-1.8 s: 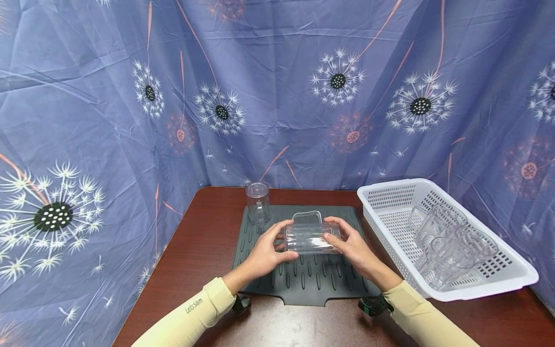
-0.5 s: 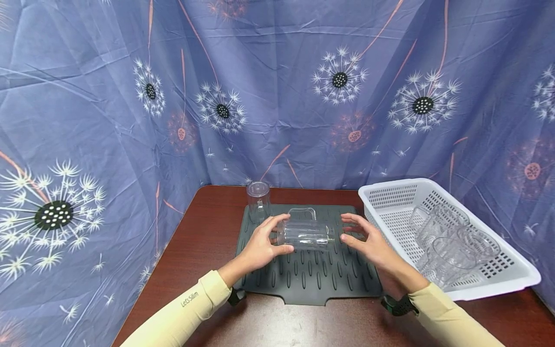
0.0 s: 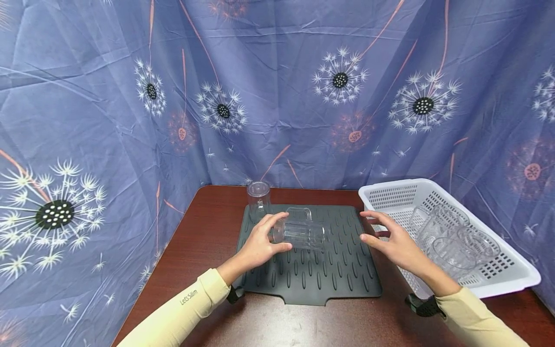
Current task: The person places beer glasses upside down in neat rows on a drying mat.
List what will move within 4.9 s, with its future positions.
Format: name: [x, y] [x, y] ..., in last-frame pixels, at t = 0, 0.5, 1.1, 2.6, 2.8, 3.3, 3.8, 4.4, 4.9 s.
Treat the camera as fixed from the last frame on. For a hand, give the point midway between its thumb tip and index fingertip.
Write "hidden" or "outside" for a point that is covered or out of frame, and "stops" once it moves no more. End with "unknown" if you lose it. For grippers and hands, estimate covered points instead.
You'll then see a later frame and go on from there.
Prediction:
clear beer glass with handle: [299, 233] [297, 232] [295, 234] [290, 231] [291, 230] [292, 228] [289, 225] [288, 217] [290, 207]
left hand: [296, 231] [297, 229] [297, 226] [299, 218] [301, 215] [302, 213] [300, 210] [300, 201] [303, 193]
right hand: [366, 225] [387, 226] [407, 226] [435, 247] [435, 246] [432, 252] [431, 256] [427, 254] [427, 254]

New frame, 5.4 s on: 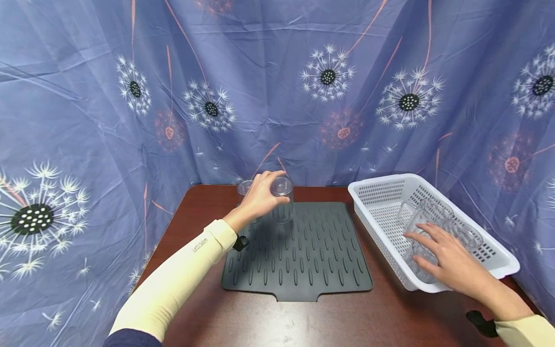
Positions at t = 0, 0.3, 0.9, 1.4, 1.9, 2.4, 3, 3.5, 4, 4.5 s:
left hand: [293, 186] [294, 185] [294, 187] [294, 190] [296, 191] [296, 190] [295, 193] [294, 195] [296, 205] [294, 218]
right hand: [413, 248] [413, 247] [413, 248] [414, 248] [413, 248] [414, 248] [424, 254] stops

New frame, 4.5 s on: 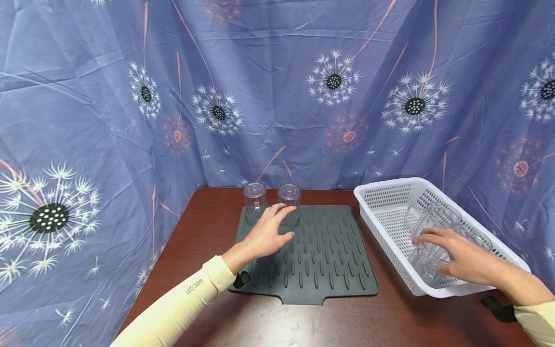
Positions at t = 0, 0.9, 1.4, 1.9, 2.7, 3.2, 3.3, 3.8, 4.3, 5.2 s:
clear beer glass with handle: [430, 258] [428, 255] [426, 249] [427, 242] [423, 232] [417, 226] [416, 225] [407, 222] [394, 222] [371, 229]
left hand: [300, 221] [297, 244] [292, 252] [290, 262] unknown
right hand: [433, 257] [432, 254] [430, 248] [431, 239] [434, 226] [433, 218] [432, 216] [426, 213] [415, 213] [395, 218]

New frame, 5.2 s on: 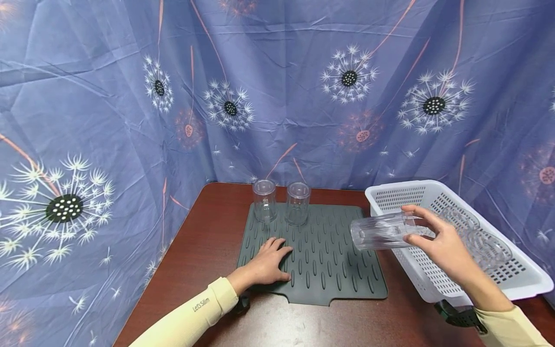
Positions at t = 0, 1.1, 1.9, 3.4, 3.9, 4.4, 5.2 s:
clear beer glass with handle: [383, 232] [360, 241] [349, 246] [333, 250] [332, 250] [329, 248] [324, 242]
left hand: [297, 264] [298, 263] [302, 258] [319, 247] [320, 247] [321, 243] [321, 234]
right hand: [409, 223] [384, 232] [372, 238] [357, 244] [355, 245] [354, 245] [375, 240]

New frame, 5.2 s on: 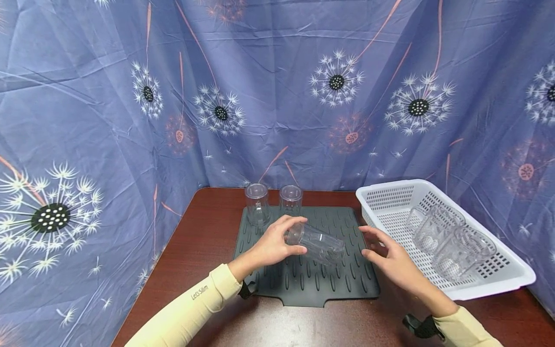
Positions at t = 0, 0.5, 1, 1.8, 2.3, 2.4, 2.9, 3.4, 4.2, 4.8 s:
clear beer glass with handle: [316, 243] [314, 242] [312, 240] [304, 239] [304, 238] [304, 238] [307, 235] [316, 227] [325, 211] [326, 207]
left hand: [313, 235] [316, 233] [318, 230] [318, 226] [319, 226] [318, 226] [322, 224] [333, 216] [341, 199] [340, 194]
right hand: [366, 239] [390, 234] [410, 234] [444, 230] [460, 227] [460, 227] [458, 232] stops

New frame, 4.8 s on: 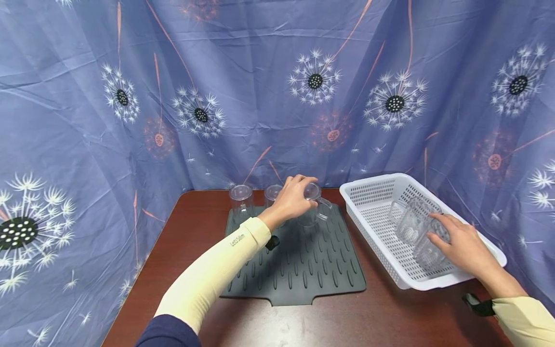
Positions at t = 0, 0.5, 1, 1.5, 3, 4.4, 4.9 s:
left hand: [323, 192] [325, 193] [326, 194] [327, 193] [323, 199] [316, 238] [308, 246]

